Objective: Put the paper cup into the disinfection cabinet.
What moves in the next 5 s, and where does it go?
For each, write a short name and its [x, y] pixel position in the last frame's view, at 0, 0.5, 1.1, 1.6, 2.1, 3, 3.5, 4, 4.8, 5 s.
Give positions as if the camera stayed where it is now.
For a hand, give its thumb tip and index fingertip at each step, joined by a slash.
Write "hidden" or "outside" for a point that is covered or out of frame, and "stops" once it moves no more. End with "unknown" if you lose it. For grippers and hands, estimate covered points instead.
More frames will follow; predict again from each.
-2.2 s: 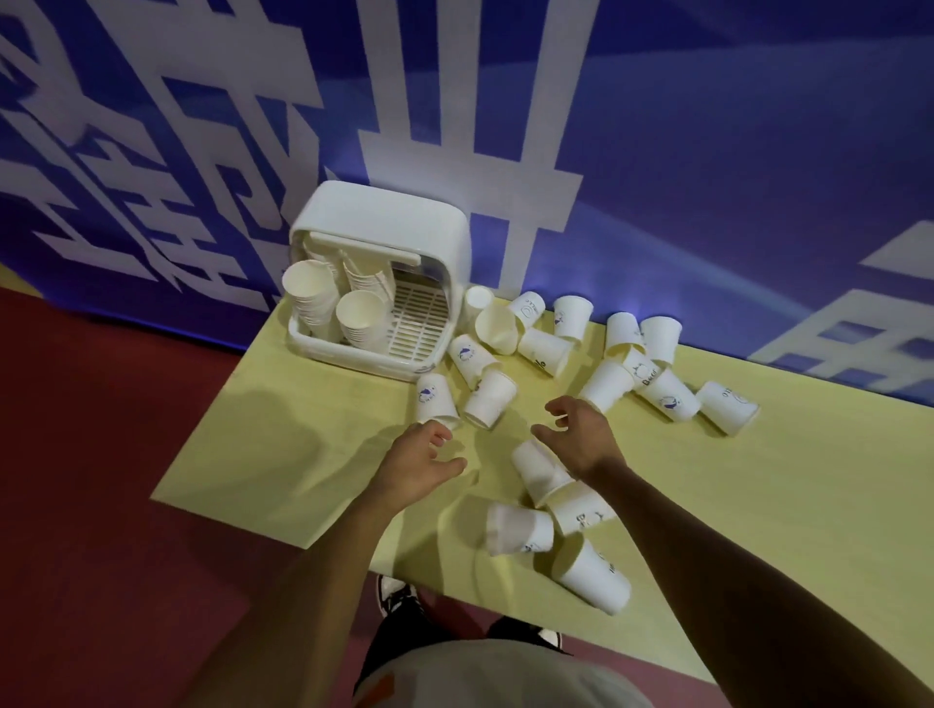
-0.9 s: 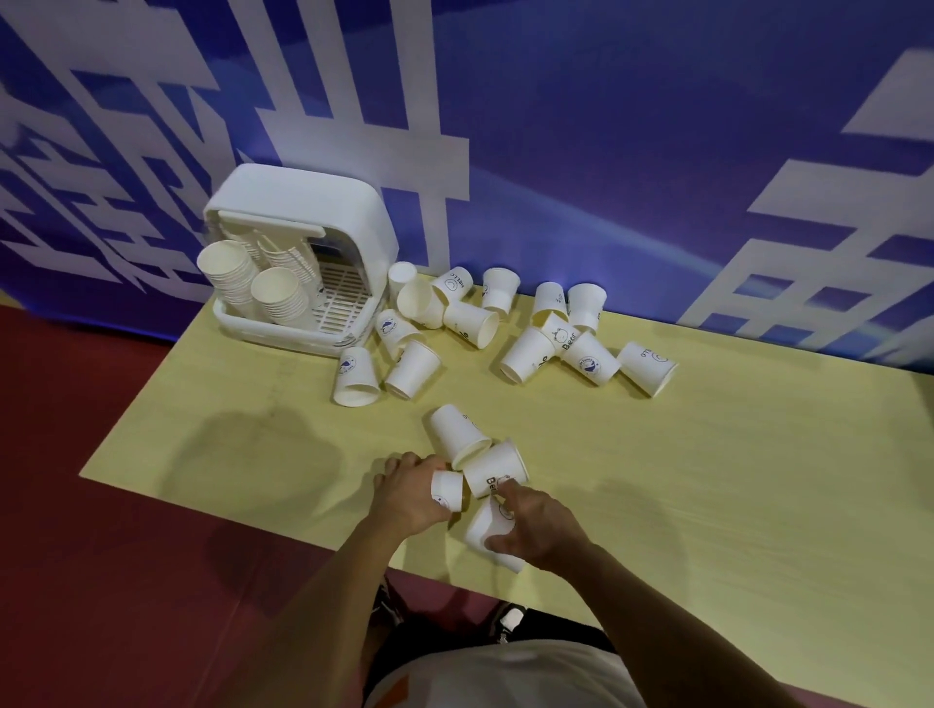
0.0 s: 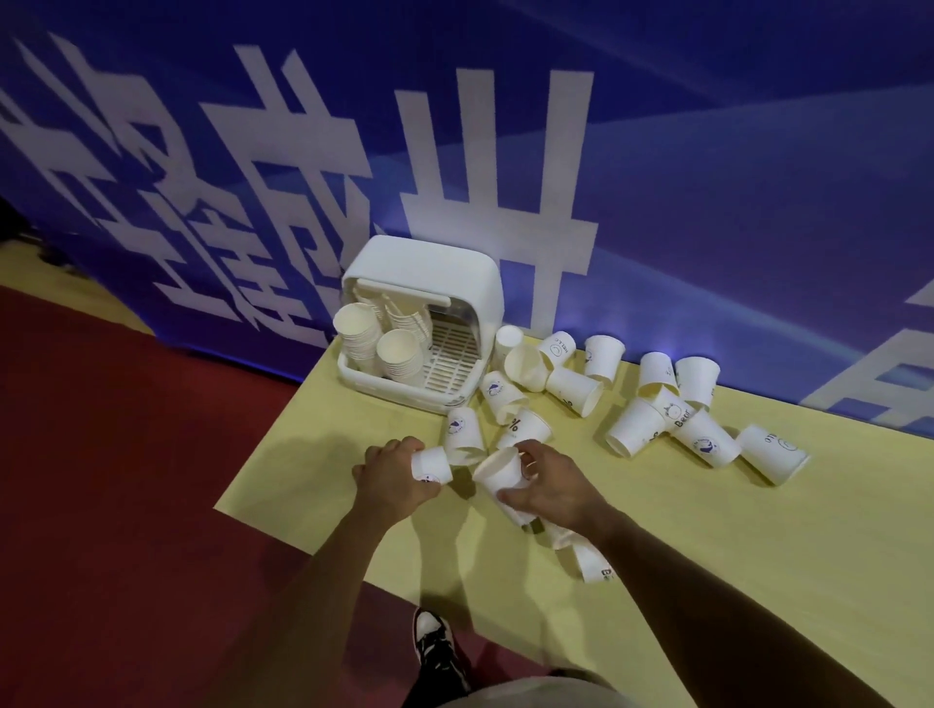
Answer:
white paper cup: [425, 466] [375, 428] [366, 433] [378, 396] [382, 387] [400, 345] stops
white paper cup: [508, 483] [410, 348] [390, 330] [389, 342] [389, 342] hidden hidden hidden hidden hidden
white paper cup with blue logo: [464, 435] [464, 435] [464, 435] [464, 435] [464, 435] [464, 435] [464, 435] [465, 433] [453, 433] [436, 428]
white paper cup: [525, 431] [525, 431] [525, 431] [525, 431] [525, 431] [525, 431] [525, 431] [514, 432] [525, 406] [498, 376]
left hand: [440, 482]/[422, 446] [387, 439]/[374, 415] [375, 425]/[365, 427] [378, 380]/[376, 384] [372, 349]/[384, 359] [377, 399]/[376, 410] [436, 421]/[419, 423] [473, 426]/[444, 431] [461, 427]/[438, 428] [443, 423]/[425, 425]
right hand: [499, 495]/[511, 456] [407, 372]/[424, 329] [378, 350]/[406, 319] [407, 383]/[408, 352] [397, 392]/[385, 347] [388, 361]/[417, 329] [484, 398]/[517, 375] [509, 423]/[547, 415] [504, 413]/[549, 397] [480, 389]/[521, 359]

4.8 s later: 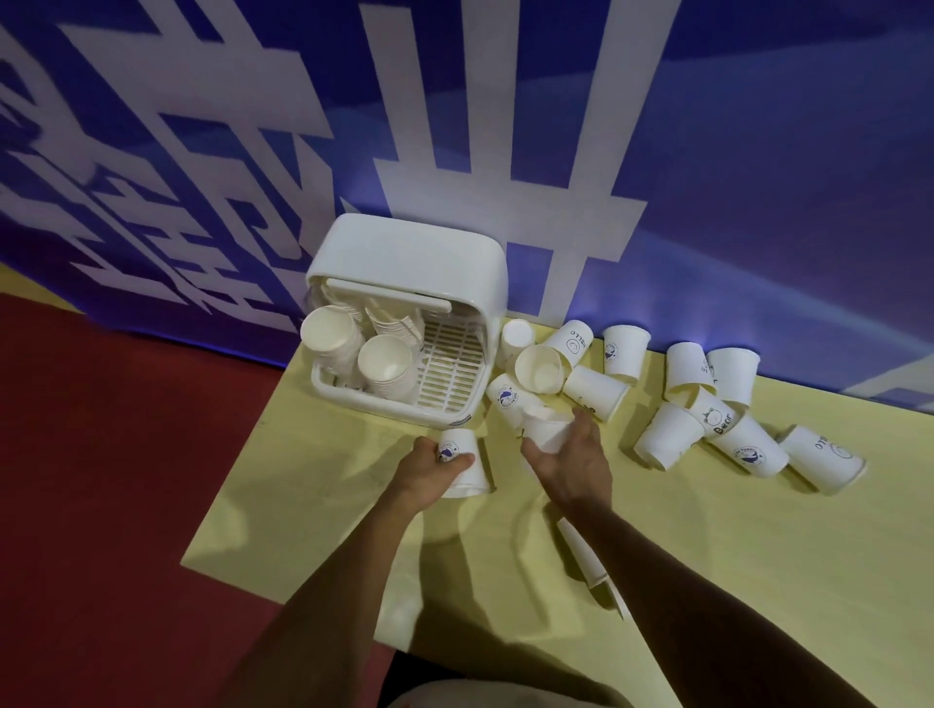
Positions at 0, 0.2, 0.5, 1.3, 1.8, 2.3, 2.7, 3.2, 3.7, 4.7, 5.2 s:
white paper cup with blue logo: [461, 461] [442, 458] [412, 465] [412, 468] [416, 461] [435, 448] [444, 430] [457, 352] [451, 369] [447, 377] [447, 377]
white paper cup: [547, 428] [513, 401] [444, 372] [439, 375] [446, 380] [446, 380] [446, 380] [446, 380] hidden hidden hidden
white paper cup: [582, 552] [582, 552] [582, 552] [582, 552] [582, 552] [582, 552] [582, 552] [582, 552] [582, 552] [599, 538] [591, 538]
white paper cup with black print: [617, 600] [617, 600] [617, 600] [617, 600] [617, 600] [617, 600] [617, 600] [617, 600] [617, 600] [617, 600] [641, 583]
left hand: [471, 454]/[441, 452] [450, 452]/[426, 452] [419, 458]/[407, 451] [414, 465]/[407, 450] [420, 454]/[406, 452] [422, 427]/[429, 430] [415, 416]/[430, 418] [404, 410]/[412, 411] [410, 425]/[417, 425] [601, 568]/[615, 506] [605, 574]/[617, 528]
right hand: [524, 439]/[573, 412] [496, 418]/[542, 375] [441, 397]/[472, 342] [437, 405]/[456, 350] [454, 424]/[465, 372] [455, 468]/[438, 414] [459, 459]/[448, 398] [442, 381]/[467, 345] [437, 393]/[468, 354] [668, 580]/[697, 551] [658, 577]/[686, 588]

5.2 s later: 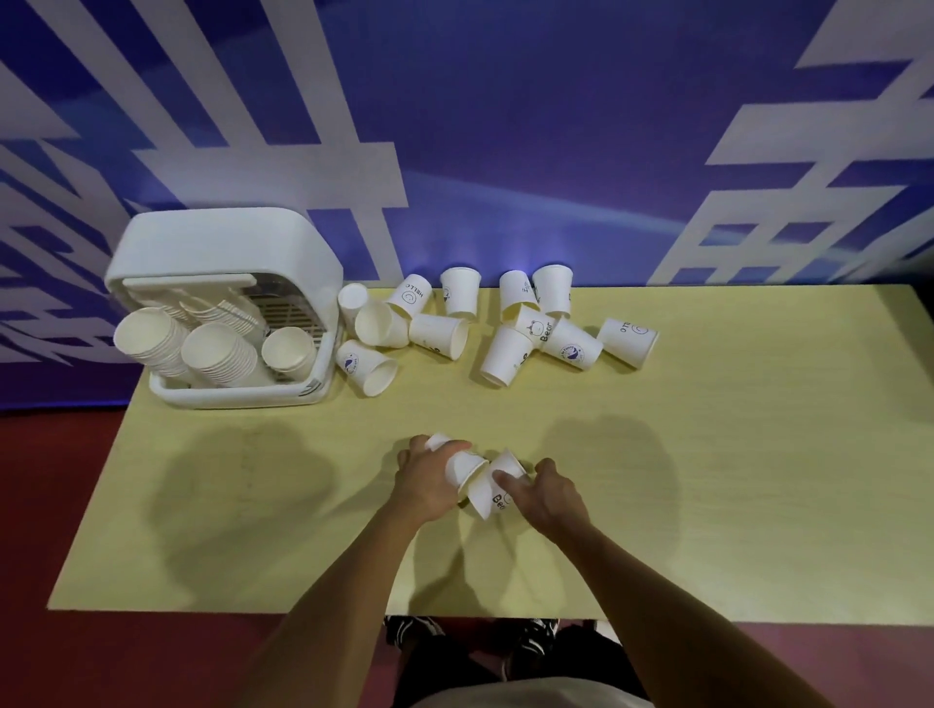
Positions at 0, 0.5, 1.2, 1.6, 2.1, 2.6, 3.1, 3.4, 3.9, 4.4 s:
white paper cup: [457, 463] [446, 468] [283, 419] [262, 426] [268, 424] [266, 398] [282, 330] [281, 341] stops
white paper cup with black print: [496, 485] [495, 463] [302, 339] [257, 335] [273, 345] [246, 348] [246, 348] hidden hidden hidden
left hand: [460, 485]/[468, 444] [449, 491]/[446, 445] [284, 444]/[262, 403] [251, 448]/[239, 414] [255, 435]/[251, 406] [253, 402]/[250, 376] [248, 406]/[243, 399] [247, 408]/[245, 403] [318, 418]/[312, 412] [457, 399]/[449, 386]
right hand: [498, 471]/[533, 477] [489, 458]/[521, 447] [289, 365]/[305, 304] [257, 359]/[251, 298] [267, 364]/[293, 309] [230, 383]/[272, 371] [246, 357]/[267, 304] [254, 363]/[279, 306] [353, 382]/[390, 347] [524, 387]/[558, 359]

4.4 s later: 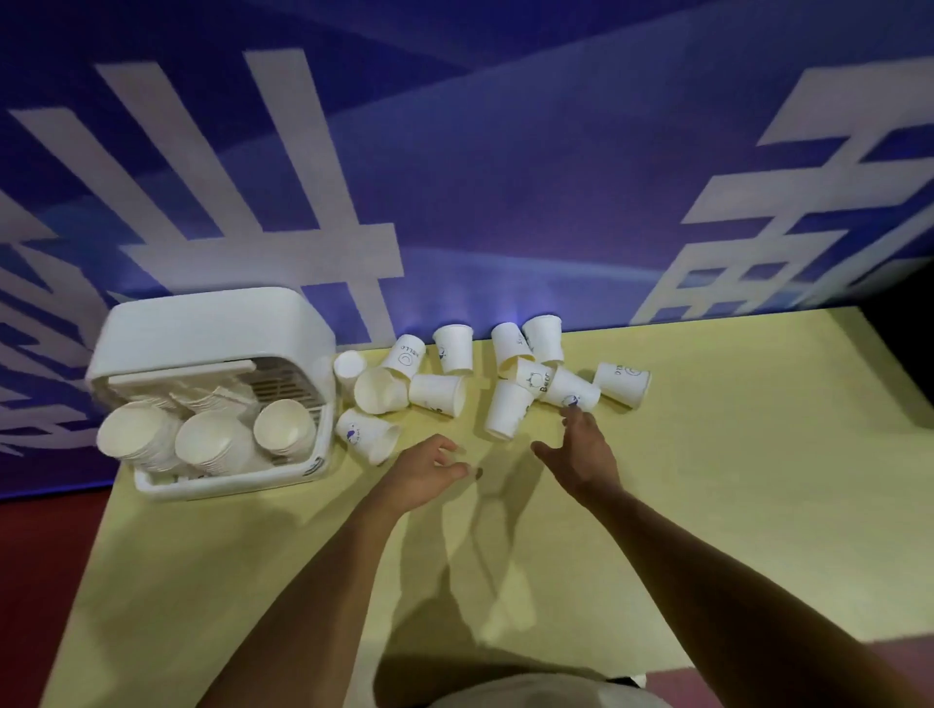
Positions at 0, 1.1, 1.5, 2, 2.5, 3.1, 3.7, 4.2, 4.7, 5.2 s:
white paper cup with black print: [508, 409] [509, 409] [480, 425] [319, 429] [253, 477] [264, 489] [279, 458] [277, 408] [276, 419] [283, 422]
white paper cup with blue logo: [572, 391] [583, 408] [570, 426] [397, 413] [265, 410] [270, 421] [255, 423] hidden hidden hidden
left hand: [470, 464]/[459, 450] [524, 424]/[493, 397] [495, 442]/[465, 407] [336, 453]/[298, 411] [257, 499]/[231, 463] [259, 519]/[239, 473] [280, 485]/[260, 454] [282, 498]/[260, 467] [276, 501]/[259, 472] [386, 479]/[371, 449]
right hand: [535, 445]/[563, 412] [584, 427]/[598, 411] [569, 446]/[585, 422] [389, 438]/[406, 397] [274, 437]/[282, 390] [285, 444]/[296, 402] [257, 468]/[289, 426] [254, 441]/[271, 379] [260, 448]/[280, 385] [406, 434]/[432, 383]

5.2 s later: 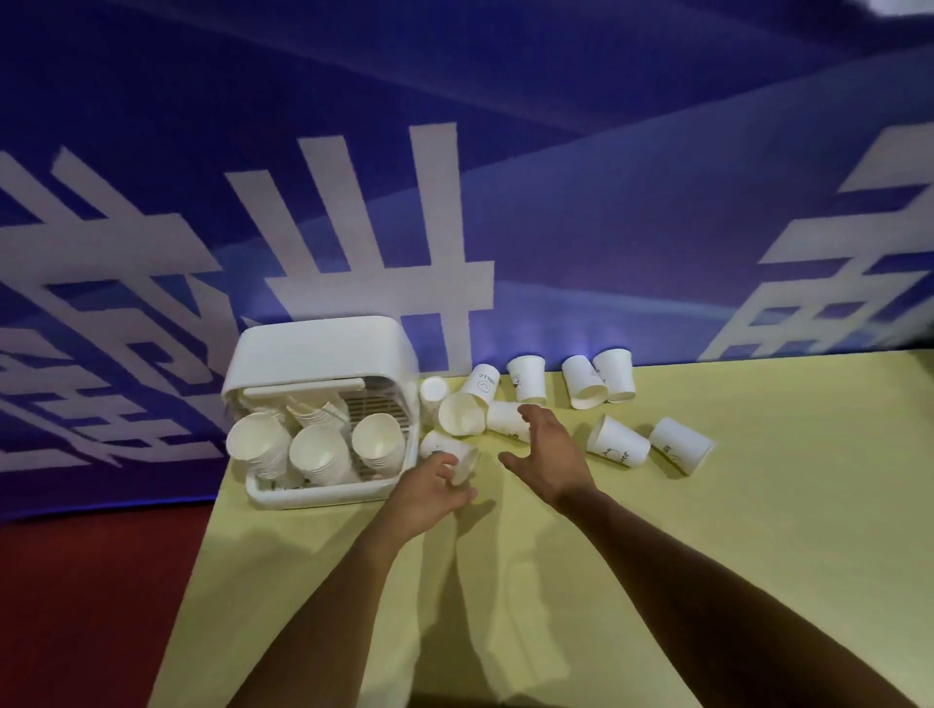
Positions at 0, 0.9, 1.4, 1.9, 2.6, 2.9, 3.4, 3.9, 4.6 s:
white paper cup with bear print: [619, 441] [612, 443] [610, 451] [553, 458] [383, 478] [362, 446] [369, 424] [374, 423] [377, 431]
white paper cup with smiley print: [682, 444] [664, 441] [658, 436] [604, 433] [453, 460] [436, 454] [441, 446] [442, 450] [439, 435]
left hand: [479, 494]/[462, 465] [632, 446]/[584, 412] [625, 433]/[595, 409] [569, 451]/[535, 422] [391, 484]/[349, 451] [374, 456]/[329, 418] [382, 442]/[344, 392] [388, 460]/[349, 408] [376, 452]/[351, 415]
right hand: [499, 452]/[521, 405] [674, 439]/[689, 413] [664, 440]/[687, 425] [612, 444]/[630, 418] [450, 483]/[471, 431] [430, 476]/[450, 423] [433, 466]/[455, 410] [434, 472]/[454, 411] [422, 457]/[448, 403]

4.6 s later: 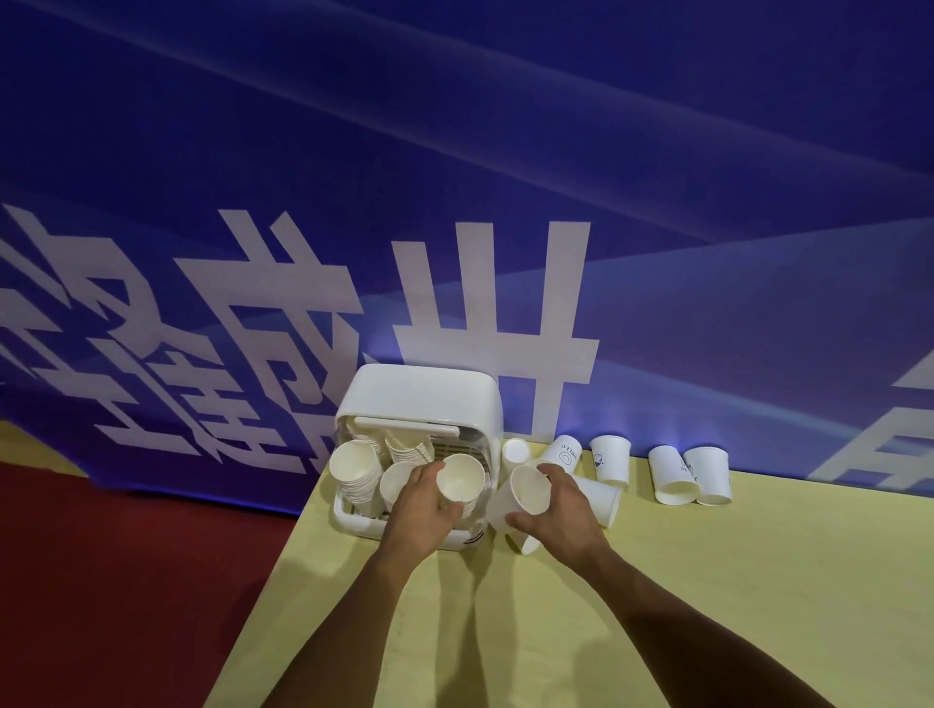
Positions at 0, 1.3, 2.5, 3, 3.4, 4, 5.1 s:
white paper cup with smiley print: [520, 498] [459, 480] [459, 487] [459, 487] [459, 487] [459, 487] hidden
white paper cup with black print: [671, 474] [671, 474] [671, 474] [671, 474] [675, 470] [645, 467] [454, 477]
white paper cup: [709, 474] [709, 474] [709, 474] [709, 474] [709, 475] [684, 479] [529, 503]
left hand: [460, 500]/[443, 460] [421, 517]/[408, 483] [644, 520]/[628, 481] [689, 487]/[653, 466] [692, 479]/[654, 472] [663, 477]/[627, 458] [463, 489]/[422, 450]
right hand: [505, 515]/[536, 467] [456, 504]/[478, 450] [695, 515]/[726, 498] [719, 483]/[743, 484] [710, 482]/[729, 488] [677, 492]/[700, 489] [521, 542]/[544, 506]

